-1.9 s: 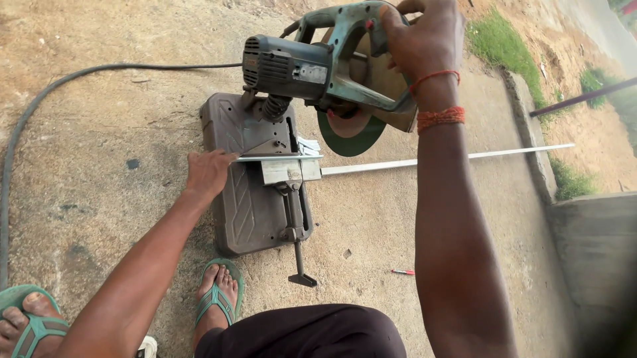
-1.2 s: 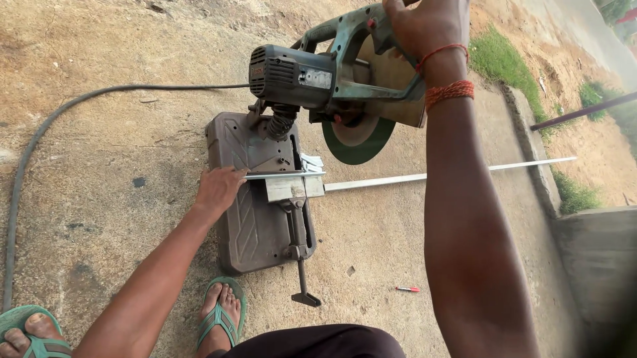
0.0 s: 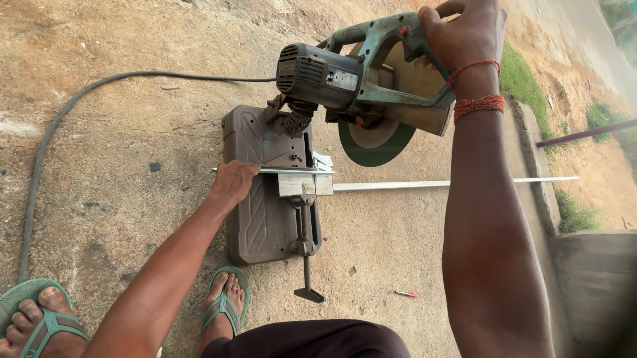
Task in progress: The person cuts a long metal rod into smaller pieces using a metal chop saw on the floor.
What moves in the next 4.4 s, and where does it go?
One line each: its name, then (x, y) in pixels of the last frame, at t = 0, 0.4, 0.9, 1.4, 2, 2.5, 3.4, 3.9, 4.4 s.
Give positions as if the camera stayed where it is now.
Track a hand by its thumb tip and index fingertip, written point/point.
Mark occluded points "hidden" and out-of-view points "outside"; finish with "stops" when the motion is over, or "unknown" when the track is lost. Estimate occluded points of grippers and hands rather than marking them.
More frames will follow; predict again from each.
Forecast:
teal chop saw: (364, 84) (365, 84) (367, 84) (366, 83) (364, 98) (351, 125) (322, 156) (315, 156) (315, 158)
right hand: (427, 10)/(441, 15) (416, 17)/(432, 21) (413, 22)/(428, 26) (416, 17)/(435, 18) (410, 47)/(420, 43) (392, 118)/(403, 112) (351, 204)/(362, 195) (343, 209)/(356, 195) (341, 214)/(355, 200)

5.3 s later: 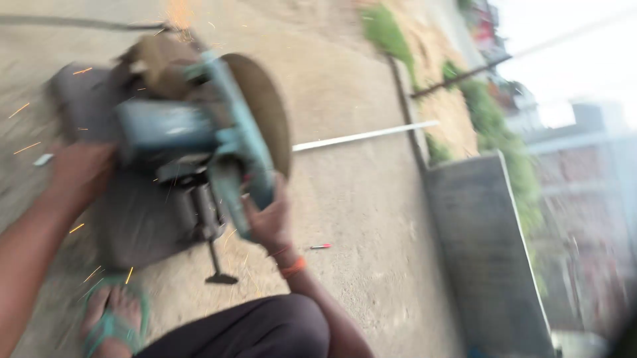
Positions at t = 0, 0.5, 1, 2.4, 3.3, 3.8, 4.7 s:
teal chop saw: (204, 134) (210, 129) (206, 131) (232, 134) (233, 133) (233, 134) (279, 50)
short shiny metal rod: (46, 159) hidden hidden (86, 153) (84, 150) (84, 149) (189, 133)
right hand: (243, 195)/(255, 176) (237, 190)/(253, 162) (232, 195)/(249, 168) (256, 195)/(268, 176) (256, 196)/(268, 178) (256, 202)/(271, 184) (334, 5)/(337, 21)

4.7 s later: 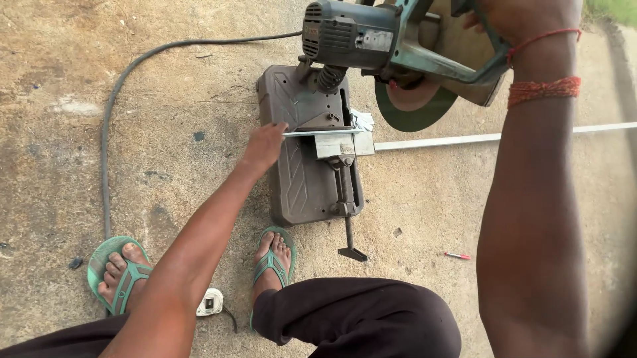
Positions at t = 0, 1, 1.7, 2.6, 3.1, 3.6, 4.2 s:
teal chop saw: (400, 45) (392, 49) (391, 50) (351, 115) (342, 113) (339, 113) (336, 112)
short shiny metal rod: (317, 132) (325, 134) (327, 131) (303, 135) stops
left hand: (282, 136)/(284, 126) (292, 137)/(291, 132) (291, 135)/(292, 133) (292, 140)/(292, 143) stops
right hand: outside/(471, 0) outside outside (386, 158)/(389, 157) (373, 162)/(382, 159) (369, 167)/(380, 154) (364, 166)/(374, 155)

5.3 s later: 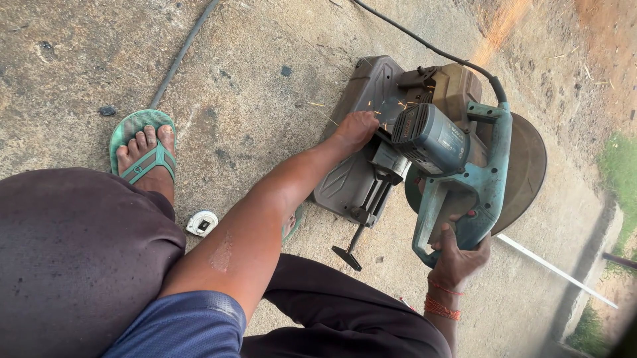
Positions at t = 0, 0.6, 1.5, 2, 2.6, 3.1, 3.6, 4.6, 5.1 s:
teal chop saw: (462, 157) (461, 158) (461, 154) (460, 152) (459, 150) (457, 147) stops
right hand: (445, 222)/(464, 218) (443, 221)/(465, 215) (443, 219)/(461, 217) (441, 217)/(459, 215) (441, 216)/(460, 210) (438, 214)/(456, 210) (435, 213)/(458, 206) stops

